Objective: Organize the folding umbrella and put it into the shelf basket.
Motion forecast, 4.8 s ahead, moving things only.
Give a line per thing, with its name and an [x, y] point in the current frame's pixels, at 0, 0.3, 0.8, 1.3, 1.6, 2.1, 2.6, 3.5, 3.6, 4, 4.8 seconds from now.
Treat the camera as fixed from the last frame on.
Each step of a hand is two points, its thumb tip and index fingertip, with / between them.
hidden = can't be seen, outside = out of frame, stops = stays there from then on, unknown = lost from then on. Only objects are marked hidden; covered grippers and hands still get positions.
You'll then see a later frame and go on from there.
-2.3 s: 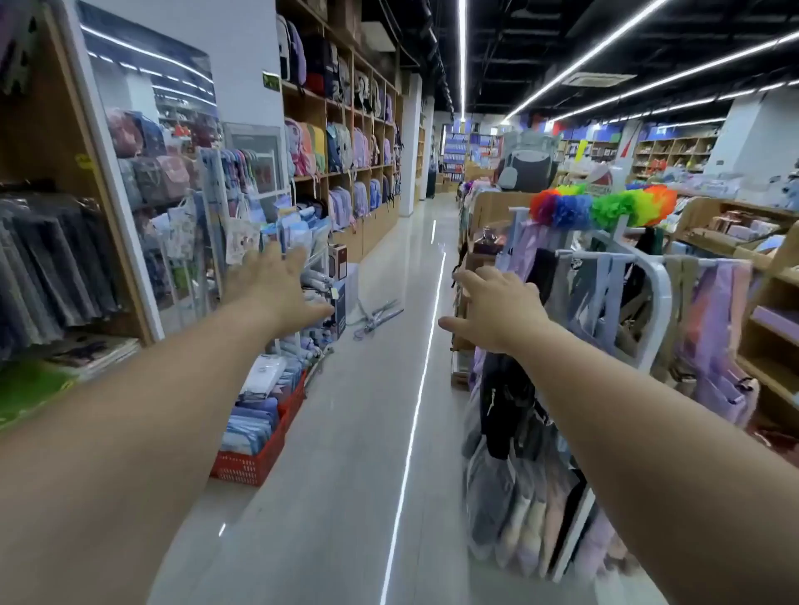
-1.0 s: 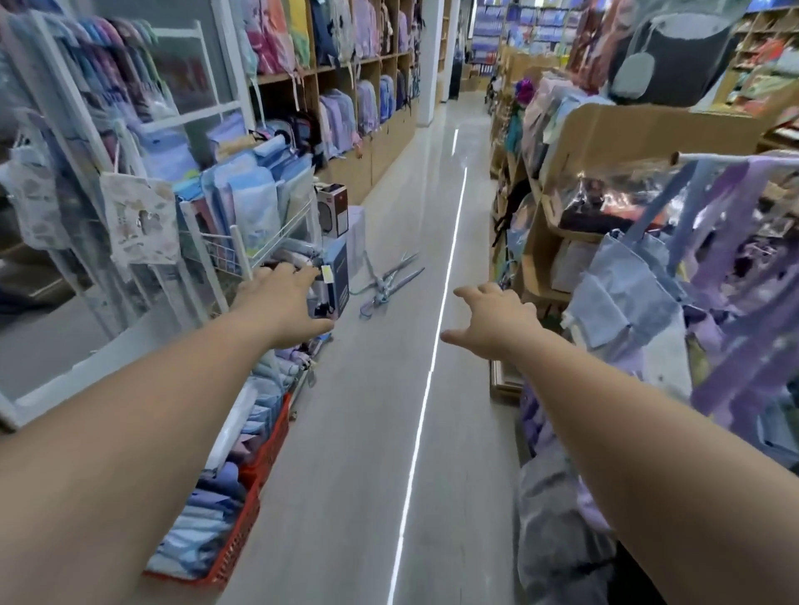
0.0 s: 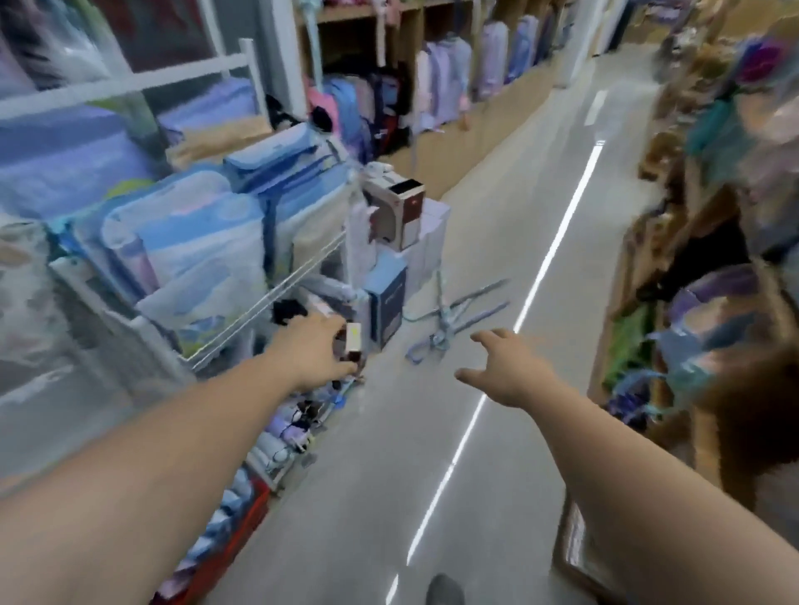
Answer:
lavender-blue folding umbrella: hidden hidden hidden [255, 345] [253, 348] [250, 365] [254, 360] [271, 355] [270, 351] [281, 341] [301, 344]
left hand: [359, 369]/[342, 327] [325, 345]/[296, 320] [297, 344]/[267, 335] [290, 363]/[256, 360] [272, 374]/[239, 369] [251, 380]/[229, 367] [250, 373]/[238, 362] [253, 347]/[252, 345] [255, 348]/[257, 343] [271, 342]/[267, 337] [299, 358]/[277, 352]
right hand: [454, 370]/[473, 333] [398, 327]/[403, 300] [341, 318]/[340, 305] [308, 334]/[297, 330] [275, 353]/[260, 348] [261, 357]/[240, 350] [261, 351]/[243, 344] [282, 376]/[249, 339] [277, 369]/[249, 336] [270, 335]/[255, 319] [282, 341]/[266, 332]

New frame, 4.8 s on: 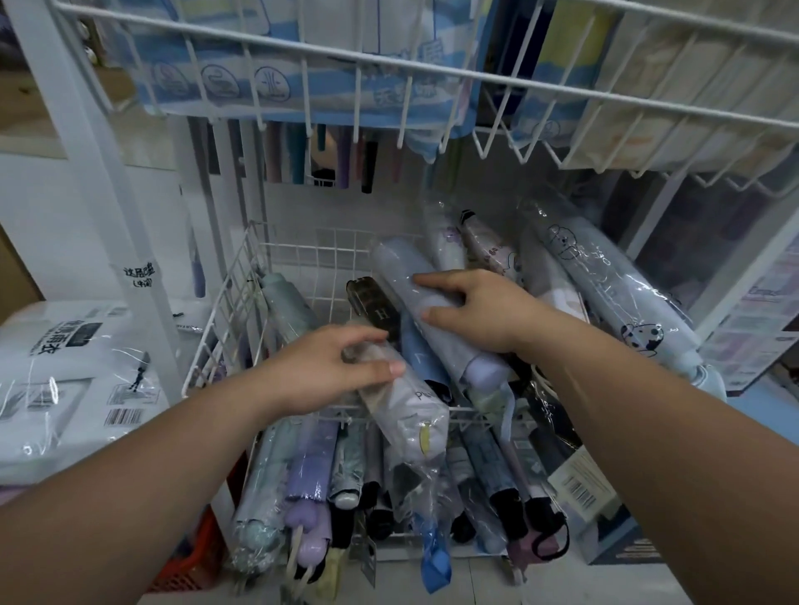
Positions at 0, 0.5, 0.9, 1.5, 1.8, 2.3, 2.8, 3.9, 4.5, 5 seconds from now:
lavender-blue folding umbrella: [437, 314] [431, 352] [439, 350] [443, 402] stops
white folding umbrella with beige tag: [399, 399] [404, 399] [390, 362] [380, 378] [378, 367] [384, 367] [384, 364] [380, 366] [383, 368] [338, 321]
plain gray-green folding umbrella: [291, 312] [291, 312] [291, 312] [291, 312] [305, 344] [324, 343] [319, 333] [272, 325] [260, 320] [260, 320]
left hand: [412, 367]/[397, 331] [417, 370]/[403, 348] [410, 363]/[391, 296] [349, 342]/[354, 317] [308, 339]/[307, 304] [343, 339]/[335, 310] [334, 343]/[336, 303] [272, 328]/[269, 314] [373, 348]/[373, 336] [340, 325]/[319, 282]
right hand: [421, 312]/[411, 276] [430, 315]/[422, 301] [423, 326]/[429, 305] [340, 344]/[327, 317] [358, 350]/[350, 322] [365, 339]/[352, 326] [367, 337]/[356, 327] [365, 334]/[355, 324] [371, 338]/[369, 329] [354, 323]/[347, 293]

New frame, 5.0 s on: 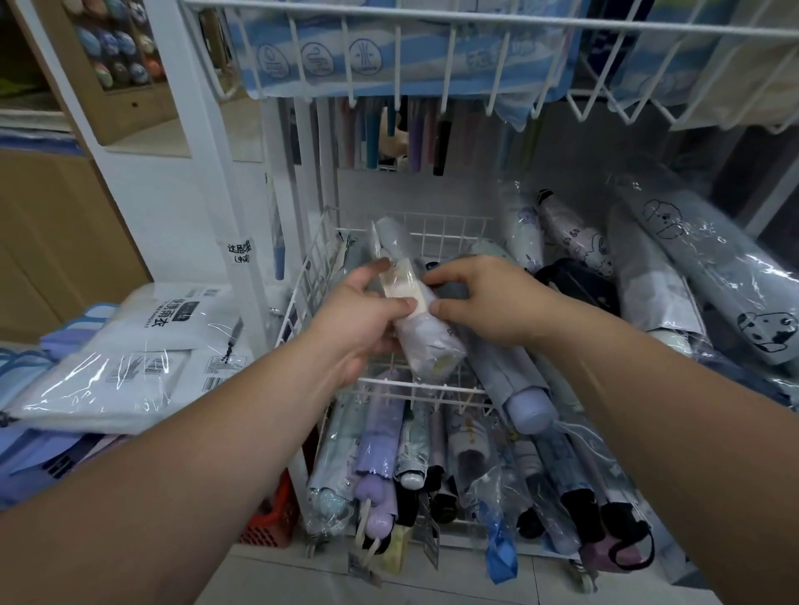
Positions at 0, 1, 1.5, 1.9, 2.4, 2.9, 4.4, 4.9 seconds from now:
lavender-blue folding umbrella: [502, 362] [482, 344] [483, 339] [454, 289] [401, 299] [344, 287] [343, 281] [343, 281]
white folding umbrella with beige tag: [412, 302] [384, 320] [390, 292] [390, 292] [390, 292] [390, 292] [397, 316] [404, 278]
pale green patterned folding umbrella: [489, 252] [489, 252] [489, 252] [489, 252] [489, 252] [489, 252] hidden [538, 322]
left hand: [413, 307]/[393, 265] [385, 303]/[386, 283] [475, 329]/[458, 294] [446, 292]/[430, 240] [389, 304]/[391, 275] [347, 326]/[352, 285] [408, 311]/[406, 275] [518, 322]/[508, 293]
right hand: [428, 304]/[420, 276] [445, 288]/[442, 268] [477, 316]/[475, 293] [452, 284]/[474, 233] [384, 296]/[422, 265] [335, 284]/[356, 274] [433, 291]/[436, 273] [515, 321]/[527, 296]

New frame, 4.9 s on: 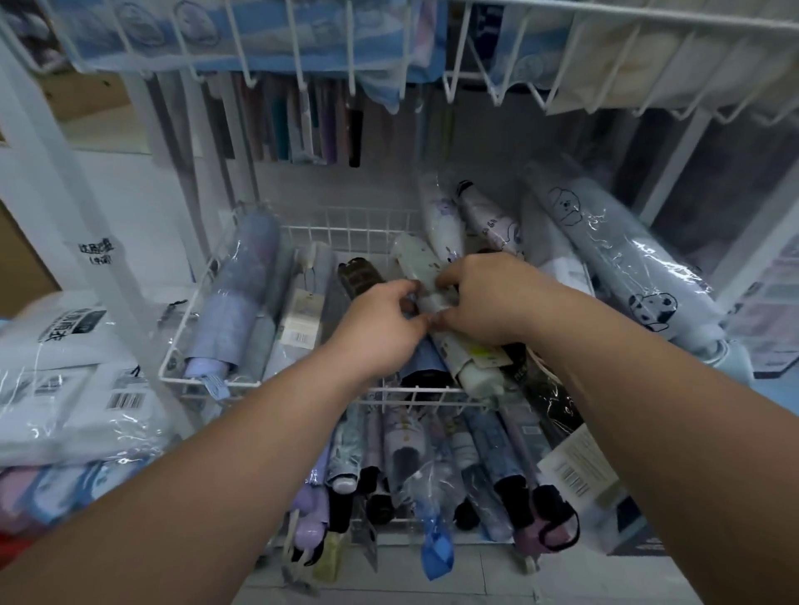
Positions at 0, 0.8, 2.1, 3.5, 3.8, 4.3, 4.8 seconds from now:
pale green patterned folding umbrella: [446, 314] [361, 287] [267, 294] [288, 275] stops
brown patterned folding umbrella: [360, 279] [360, 279] [360, 279] [373, 303] [386, 302] [379, 293] [355, 318]
blue folding umbrella with black end: [424, 362] [424, 362] [424, 362] [425, 321] [427, 320] [422, 314] [411, 316]
left hand: [432, 314]/[424, 285] [359, 284]/[359, 254] [251, 320]/[261, 294] [396, 334]/[397, 300] [402, 327]/[407, 287] [394, 315]/[400, 273] [360, 310]/[375, 278]
right hand: [425, 314]/[442, 287] [363, 277]/[398, 252] [264, 310]/[293, 267] [409, 323]/[410, 299] [411, 318]/[411, 294] [413, 316]/[421, 278] [396, 334]/[409, 281]

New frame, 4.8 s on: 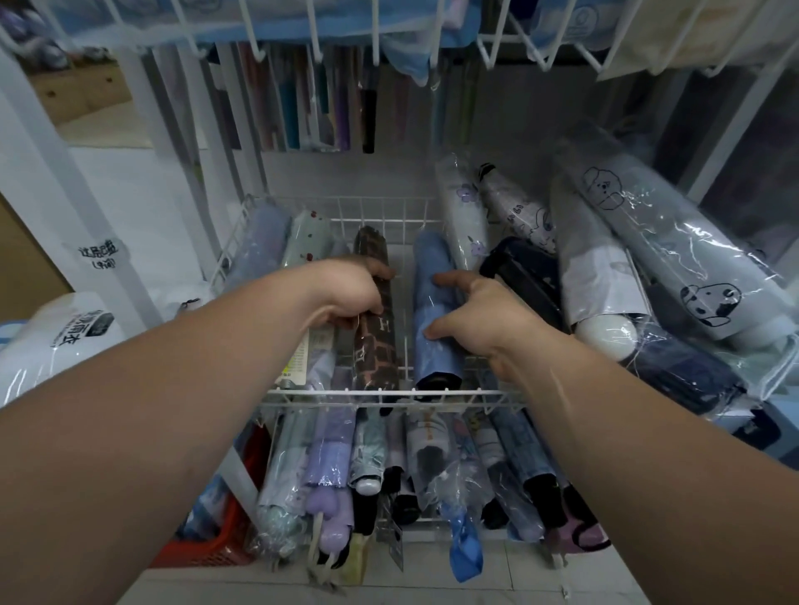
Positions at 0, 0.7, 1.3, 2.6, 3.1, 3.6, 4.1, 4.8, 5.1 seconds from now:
brown patterned folding umbrella: [375, 314] [357, 315] [357, 309] [361, 264] stops
blue folding umbrella with black end: [436, 312] [436, 312] [393, 309] [399, 350] stops
gray-blue dog-print folding umbrella: [662, 243] [662, 243] [662, 243] [649, 224] [657, 246] [548, 230] [382, 274] [357, 294] [350, 301]
pale lilac umbrella with round white handle: [599, 272] [599, 272] [599, 272] [605, 289] [597, 280] stops
left hand: [380, 306]/[394, 272] [374, 302]/[363, 273] [360, 347]/[354, 271] [632, 235]/[622, 186] [653, 245]/[644, 172] [556, 205]/[530, 142] [392, 375]/[377, 230] [352, 381]/[358, 290] [348, 367]/[348, 298]
right hand: [420, 331]/[431, 274] [426, 334]/[429, 279] [390, 334]/[396, 279] [684, 232]/[686, 179] [671, 227]/[670, 169] [546, 182]/[560, 145] [378, 262]/[412, 234] [352, 304]/[388, 257] [349, 303]/[371, 258]

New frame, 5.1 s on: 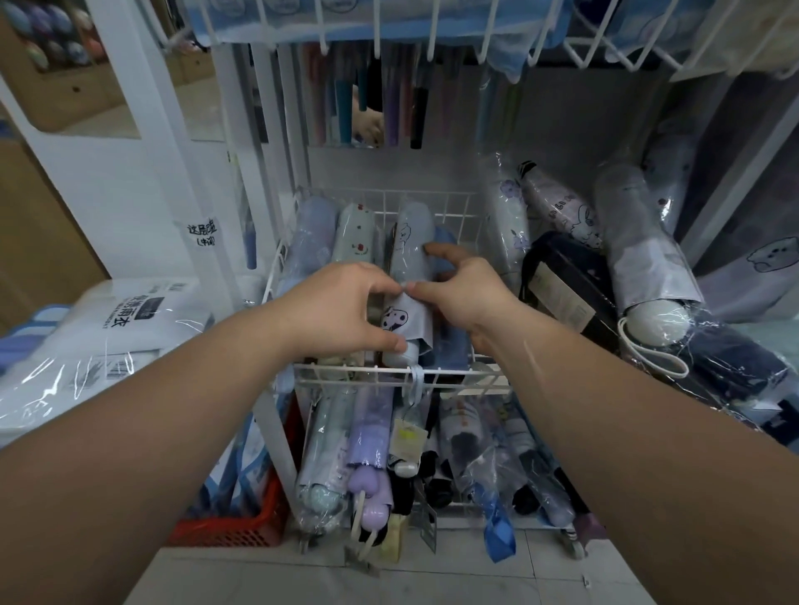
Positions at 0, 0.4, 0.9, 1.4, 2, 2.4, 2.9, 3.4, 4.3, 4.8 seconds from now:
blue folding umbrella with black end: [449, 331] [449, 331] [449, 299] [481, 259] stops
gray-blue dog-print folding umbrella: [408, 287] [384, 283] [401, 262] stops
pale lilac umbrella with round white handle: [643, 256] [643, 256] [643, 256] [659, 255] [649, 245] [513, 244] [443, 273] [431, 284] [449, 279] [449, 279]
black folding umbrella in plastic sleeve: [581, 314] [581, 314] [581, 314] [581, 314] [581, 314] [581, 314] [581, 314] [581, 314] [659, 361] [660, 369]
navy folding umbrella in plastic sleeve: [718, 352] [718, 352] [718, 352] [718, 352] [718, 352] [718, 352] [718, 352] [718, 352] [659, 315] [653, 321]
left hand: [409, 348]/[402, 285] [391, 339]/[380, 262] [451, 292]/[431, 239] [651, 232]/[617, 203] [642, 242]/[616, 196] [505, 245]/[493, 199] [449, 283]/[443, 240] [433, 318]/[436, 252] [594, 302]/[572, 266] [646, 322]/[618, 292]
right hand: [404, 289]/[422, 248] [381, 291]/[403, 253] [513, 220]/[525, 184] [656, 228]/[661, 202] [641, 222]/[645, 191] [520, 233]/[519, 191] [457, 283]/[454, 244] [444, 299]/[433, 260] [607, 287]/[604, 261] [634, 308]/[620, 267]

